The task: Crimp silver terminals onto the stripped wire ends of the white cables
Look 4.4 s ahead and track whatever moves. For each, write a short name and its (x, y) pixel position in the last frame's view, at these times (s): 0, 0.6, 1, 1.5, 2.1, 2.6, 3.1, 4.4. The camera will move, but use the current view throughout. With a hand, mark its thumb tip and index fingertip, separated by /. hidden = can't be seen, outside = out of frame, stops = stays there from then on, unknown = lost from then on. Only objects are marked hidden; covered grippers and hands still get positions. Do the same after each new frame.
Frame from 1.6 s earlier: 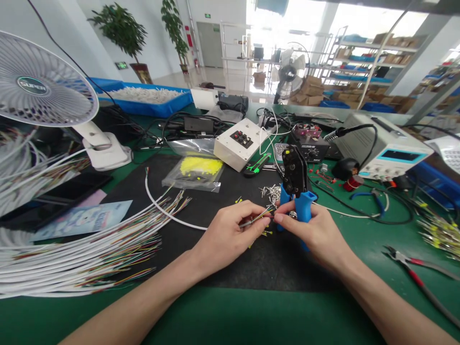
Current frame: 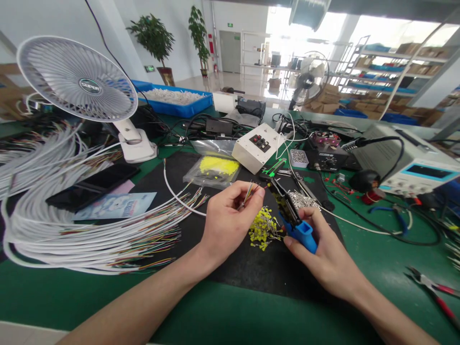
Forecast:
blue-handled crimping tool: (292, 218) (298, 215) (296, 212) (298, 214) (299, 213) (299, 211) (301, 211) (355, 191)
white multi-wire cable: (195, 212) (198, 212) (198, 212) (197, 213) (195, 214) (194, 215) (198, 213) (209, 229)
yellow-collared silver terminal: (269, 184) hidden hidden hidden hidden hidden hidden (291, 269)
left hand: (263, 194)/(262, 197) (270, 198)/(270, 204) (269, 197)/(268, 206) (271, 199)/(270, 208) (272, 203)/(271, 211) (273, 203)/(273, 209) (271, 201)/(273, 201) (289, 236)/(285, 234)
right hand: (287, 236)/(295, 221) (310, 234)/(300, 199) (310, 231)/(300, 196) (309, 233)/(304, 203) (304, 227)/(299, 206) (305, 223)/(303, 214) (304, 226)/(301, 192) (331, 199)/(326, 183)

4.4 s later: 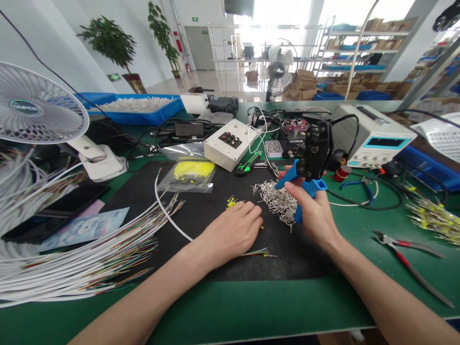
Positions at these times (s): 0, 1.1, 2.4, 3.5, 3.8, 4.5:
blue-handled crimping tool: (309, 172) (252, 230) (250, 237) (276, 209) (274, 209) (272, 211)
left hand: (259, 226)/(258, 225) (224, 189)/(231, 189) (225, 196)/(231, 196) (224, 194)/(231, 192) (229, 198)/(235, 197) (231, 202)/(237, 205)
right hand: (288, 184)/(286, 170) (272, 275)/(220, 265) (267, 271)/(230, 281) (295, 219)/(280, 195) (295, 216)/(282, 193) (295, 215)/(281, 191)

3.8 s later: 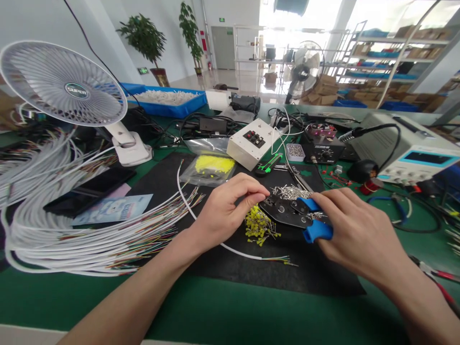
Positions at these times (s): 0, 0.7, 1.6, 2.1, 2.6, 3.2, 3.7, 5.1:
blue-handled crimping tool: (302, 215) (299, 216) (296, 216) (298, 217) (325, 185) (326, 185) (321, 190) (289, 211)
white multi-wire cable: (198, 221) (198, 221) (198, 221) (198, 221) (205, 231) (215, 221) (212, 223) (179, 209)
yellow-collared silver terminal: (287, 264) (287, 264) (287, 264) (287, 264) (287, 263) hidden hidden (243, 164)
yellow-collared silver terminal: hidden hidden hidden hidden (305, 149) (312, 146) (312, 147) (265, 177)
left hand: (263, 198)/(268, 197) (263, 202)/(268, 205) (261, 201)/(265, 205) (261, 202)/(267, 205) (283, 248)/(275, 240) (279, 220)/(279, 223) (281, 216)/(282, 215) (248, 191)/(252, 187)
right hand: (325, 226)/(312, 199) (325, 224)/(311, 196) (322, 223)/(310, 196) (321, 225)/(309, 198) (314, 201)/(326, 192) (308, 205)/(308, 212) (294, 222)/(293, 215) (276, 231)/(283, 243)

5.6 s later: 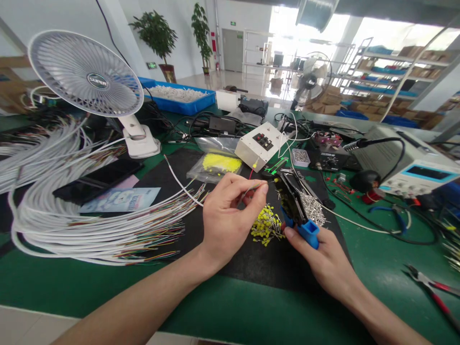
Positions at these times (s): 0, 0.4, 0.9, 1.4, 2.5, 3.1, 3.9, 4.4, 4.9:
blue-handled crimping tool: (298, 212) (296, 213) (303, 213) (303, 213) (302, 208) (304, 209) (352, 189) (351, 188) (338, 216)
white multi-wire cable: (198, 201) (198, 202) (203, 198) (200, 199) (188, 206) (200, 202) (221, 216) stops
yellow-collared silver terminal: (254, 166) (258, 168) (266, 175) (267, 175) (265, 175) (263, 176) (291, 265) stops
yellow-collared silver terminal: (276, 180) hidden hidden hidden hidden hidden (292, 257) stops
left hand: (264, 192)/(267, 185) (267, 192)/(269, 189) (273, 198)/(277, 192) (275, 199)/(278, 194) (274, 199)/(279, 195) (274, 199)/(277, 191) (286, 233)/(284, 233) (292, 232)/(291, 234) (269, 180)/(268, 175)
right hand: (287, 231)/(295, 246) (294, 230)/(305, 214) (312, 233)/(306, 199) (309, 231)/(307, 199) (300, 219)/(299, 209) (303, 223)/(304, 189) (329, 199)/(326, 186) (332, 201)/(326, 190) (350, 257)/(302, 224)

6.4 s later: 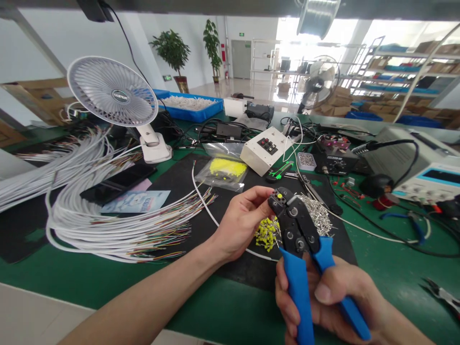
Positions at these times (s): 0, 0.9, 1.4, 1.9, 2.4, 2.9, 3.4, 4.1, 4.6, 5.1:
blue-handled crimping tool: (304, 249) (311, 221) (334, 203) (347, 197) (337, 203) (329, 206) (301, 220) stops
white multi-wire cable: (217, 225) (217, 225) (231, 233) (236, 220) (232, 228) (229, 227) (202, 207) stops
yellow-collared silver terminal: (280, 196) hidden hidden (338, 154) (331, 159) (323, 165) (281, 185) (278, 188) stops
left hand: (280, 203)/(279, 196) (274, 194)/(274, 190) (300, 281)/(291, 268) (294, 233)/(297, 233) (296, 223)/(294, 222) (293, 222)/(298, 220) (267, 198)/(267, 191) stops
right hand: (328, 301)/(286, 289) (329, 238)/(322, 205) (326, 217)/(339, 200) (329, 211)/(328, 227) (304, 230)/(303, 225) (304, 227)/(301, 227) (289, 239)/(291, 253) (288, 241)/(296, 257) (288, 242)/(289, 250) (288, 242)/(290, 247)

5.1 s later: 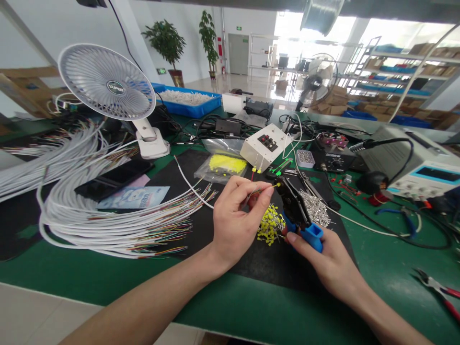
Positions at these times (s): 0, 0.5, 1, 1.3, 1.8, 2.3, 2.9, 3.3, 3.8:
blue-handled crimping tool: (300, 217) (301, 213) (302, 212) (302, 213) (303, 213) (303, 209) (308, 211) (363, 193) (353, 190)
white multi-wire cable: (206, 203) (209, 202) (214, 198) (213, 200) (210, 200) (206, 205) (210, 203) (233, 222) (232, 224)
left hand: (269, 192)/(272, 187) (275, 193)/(277, 191) (282, 197)/(282, 194) (280, 198)/(282, 195) (279, 199)/(281, 198) (280, 200)/(282, 199) (280, 200)/(283, 195) (302, 265)/(304, 264) (290, 237)/(286, 237)
right hand: (290, 235)/(292, 240) (307, 231)/(304, 200) (314, 231)/(308, 197) (310, 230)/(306, 200) (308, 227)/(304, 204) (306, 222)/(304, 210) (309, 225)/(307, 191) (335, 200)/(337, 184) (331, 201)/(328, 189)

